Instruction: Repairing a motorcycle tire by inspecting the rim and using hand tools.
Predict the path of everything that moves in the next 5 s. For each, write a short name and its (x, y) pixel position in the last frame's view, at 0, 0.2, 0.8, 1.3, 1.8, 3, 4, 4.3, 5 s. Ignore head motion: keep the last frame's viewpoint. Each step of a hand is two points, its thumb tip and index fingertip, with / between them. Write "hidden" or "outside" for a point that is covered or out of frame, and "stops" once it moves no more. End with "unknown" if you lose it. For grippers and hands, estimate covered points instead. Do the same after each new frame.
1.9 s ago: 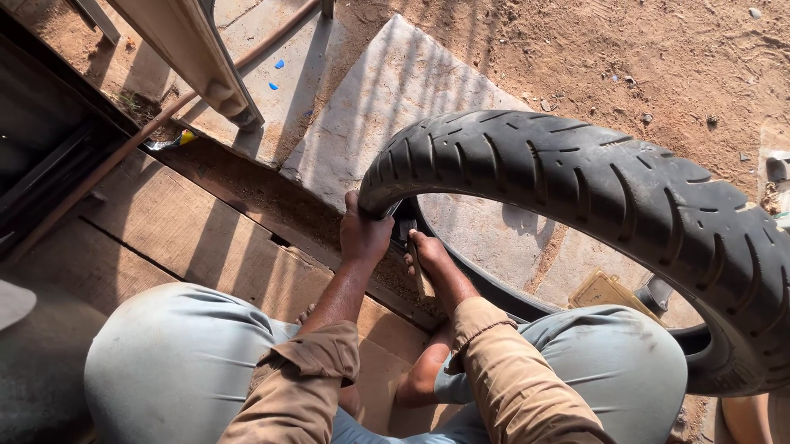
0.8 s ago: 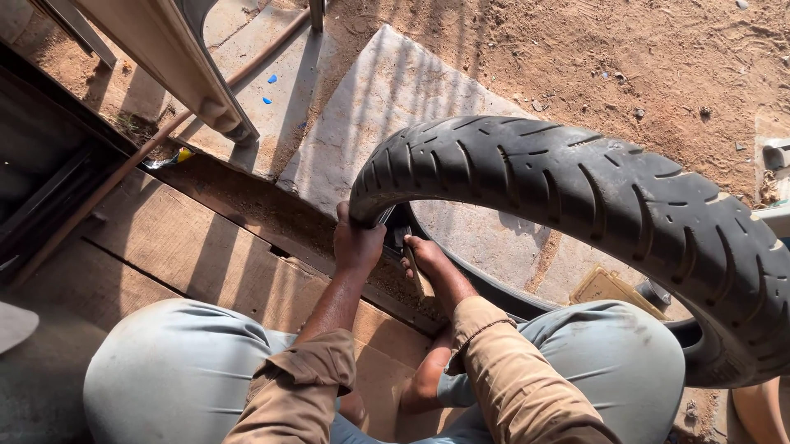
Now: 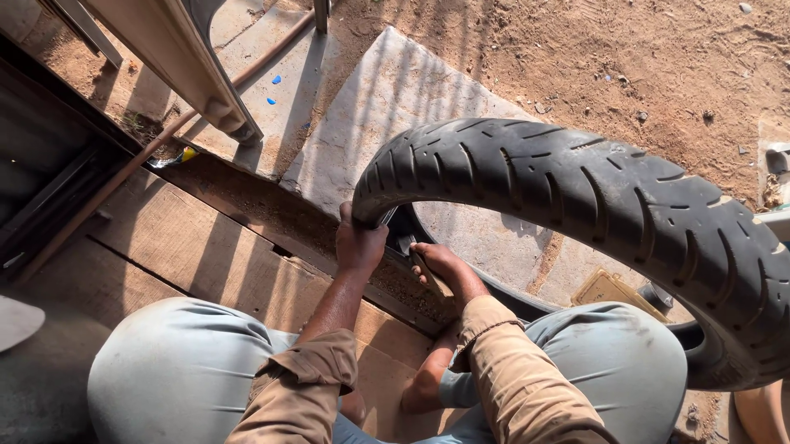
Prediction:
right hand: (416, 244)/(410, 257) (417, 241)/(411, 258) (414, 237)/(410, 258) (411, 235)/(409, 254) (407, 236)/(411, 258) (406, 232)/(410, 258) (407, 238)/(409, 262) stops

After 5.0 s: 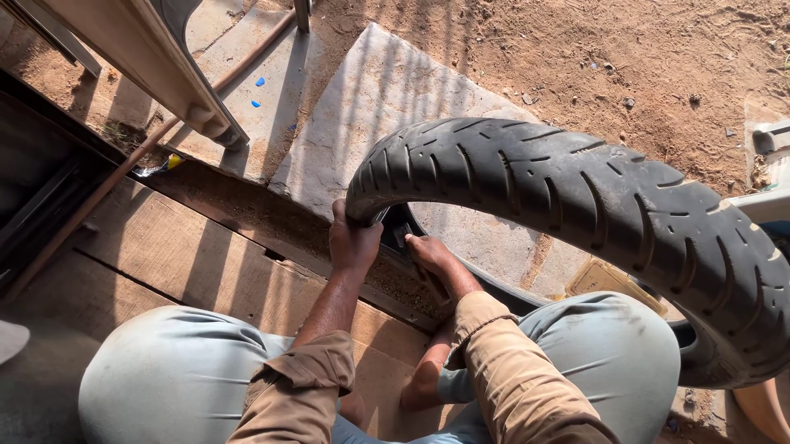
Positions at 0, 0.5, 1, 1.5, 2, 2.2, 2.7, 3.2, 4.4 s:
black motorcycle tire: (574, 186) (574, 184) (569, 185) (571, 187) (570, 195) (571, 198) (565, 202) (563, 202) (558, 208)
left hand: (374, 222)/(352, 202) (374, 220)/(352, 201) (371, 220)/(349, 202) (372, 220)/(351, 203) (369, 223)/(349, 206) (368, 224)/(346, 206) (365, 226)/(342, 205) stops
right hand: (407, 235)/(409, 253) (408, 233)/(405, 255) (406, 242)/(418, 246) (409, 249)/(416, 239) (402, 246)/(411, 246) stops

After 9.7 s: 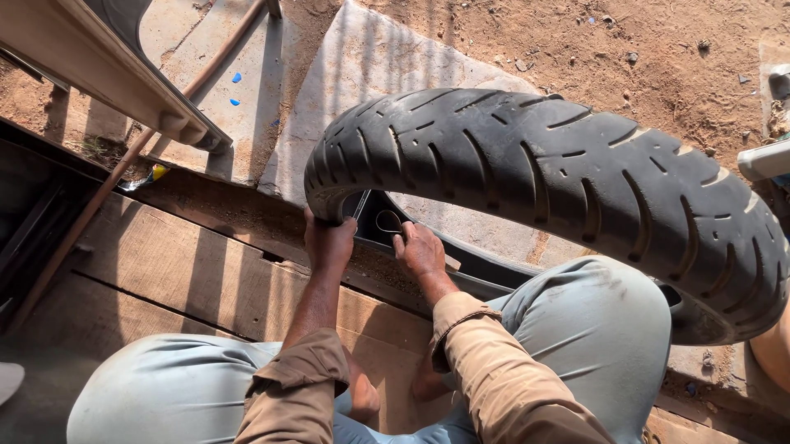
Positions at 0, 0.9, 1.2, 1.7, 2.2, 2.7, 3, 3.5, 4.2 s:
black motorcycle tire: (547, 165) (546, 175) stops

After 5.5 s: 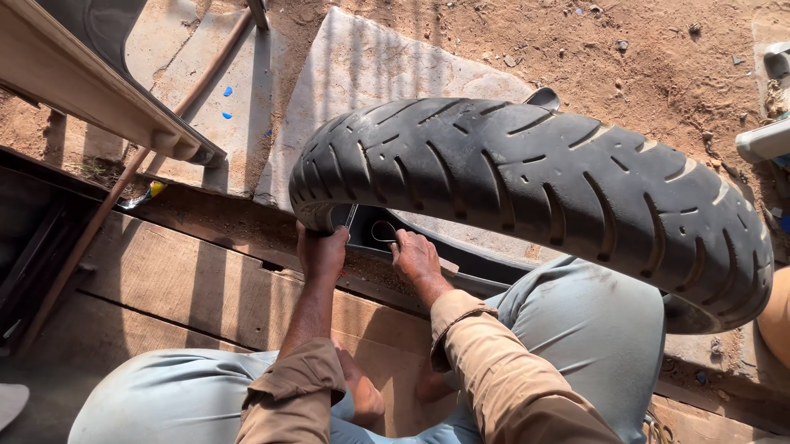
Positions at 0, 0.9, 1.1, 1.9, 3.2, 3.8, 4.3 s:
black motorcycle tire: (533, 173) (535, 168) (533, 166) (535, 154) stops
right hand: (392, 244)/(401, 243) (397, 239)/(405, 238) (394, 242)/(402, 241) (406, 254)/(412, 262) (395, 234)/(389, 241) (389, 234)/(387, 243) (388, 237)/(392, 239)

